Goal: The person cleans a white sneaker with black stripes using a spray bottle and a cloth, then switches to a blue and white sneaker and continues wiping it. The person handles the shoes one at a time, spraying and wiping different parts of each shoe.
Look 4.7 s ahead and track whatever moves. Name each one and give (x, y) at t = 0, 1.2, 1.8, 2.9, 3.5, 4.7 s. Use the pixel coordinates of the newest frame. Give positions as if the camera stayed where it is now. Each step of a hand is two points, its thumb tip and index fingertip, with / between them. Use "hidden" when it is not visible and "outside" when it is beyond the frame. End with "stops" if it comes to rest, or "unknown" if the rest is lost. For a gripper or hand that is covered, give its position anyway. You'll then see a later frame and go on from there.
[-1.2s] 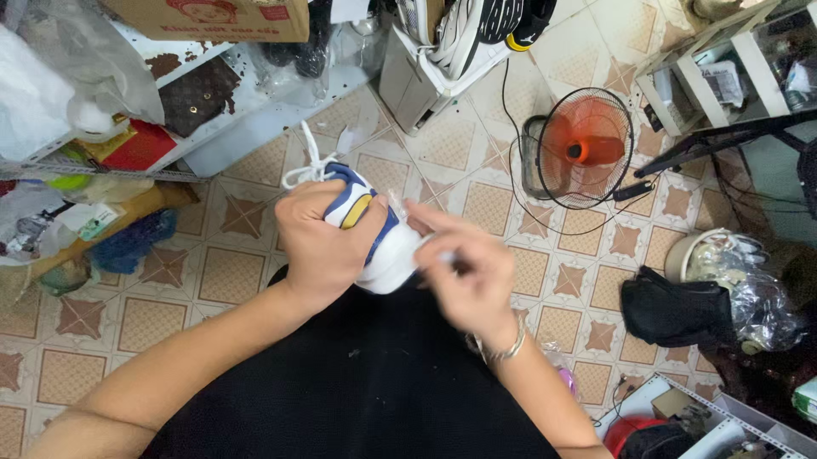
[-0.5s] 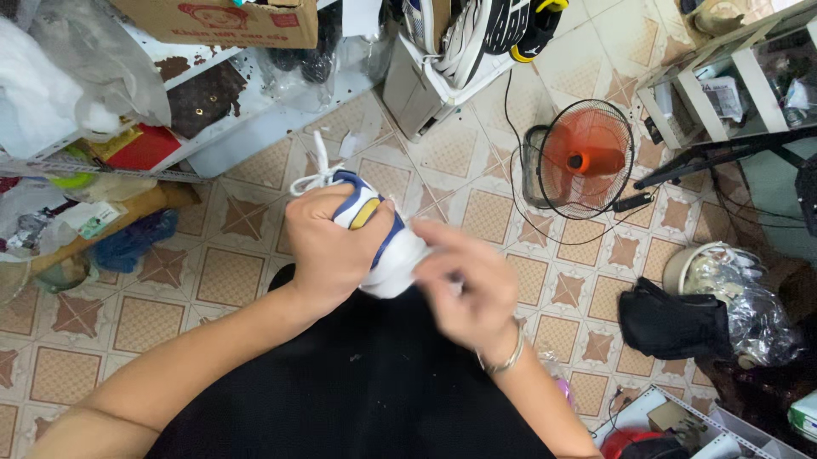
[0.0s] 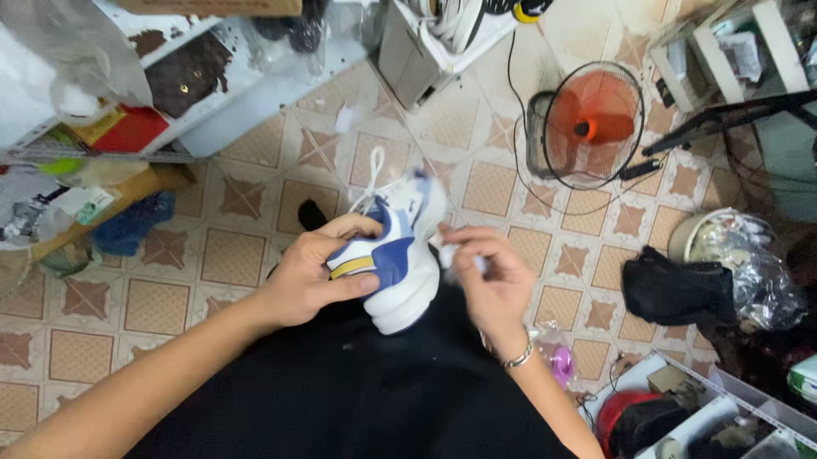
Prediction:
blue and white sneaker: (393, 252) (411, 234) (433, 248) (424, 256) (422, 254) (429, 253)
small white wiping cloth: (453, 256) hidden (523, 210) hidden hidden hidden
left hand: (377, 285)/(378, 263) (379, 342)/(344, 327) (349, 360)/(332, 317) (391, 332)/(353, 323) (390, 330)/(352, 319) (379, 324)/(348, 313)
right hand: (456, 253)/(459, 254) (419, 297)/(416, 298) (537, 200)/(532, 203) (478, 251)/(466, 242) (483, 242)/(478, 230) (472, 265)/(471, 262)

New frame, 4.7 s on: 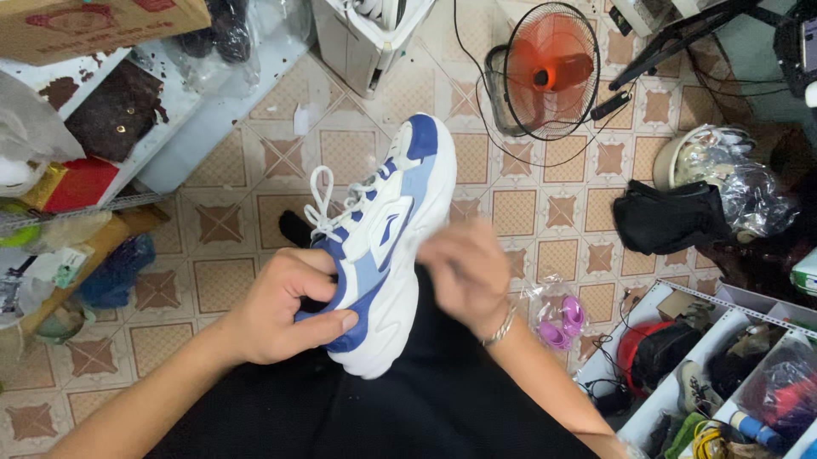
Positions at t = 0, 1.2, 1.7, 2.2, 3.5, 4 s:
blue and white sneaker: (387, 242) (377, 242) (366, 256) (314, 280) (299, 276) (303, 276)
left hand: (348, 325)/(317, 320) (347, 314)/(335, 299) (346, 290)/(332, 258) (371, 240)/(341, 257) (367, 219)/(347, 244) (371, 220)/(344, 248)
right hand: (436, 245)/(431, 243) (404, 279)/(406, 272) (419, 264)/(413, 265) (401, 260)/(400, 257) (399, 262)/(397, 258) (411, 235)/(409, 237)

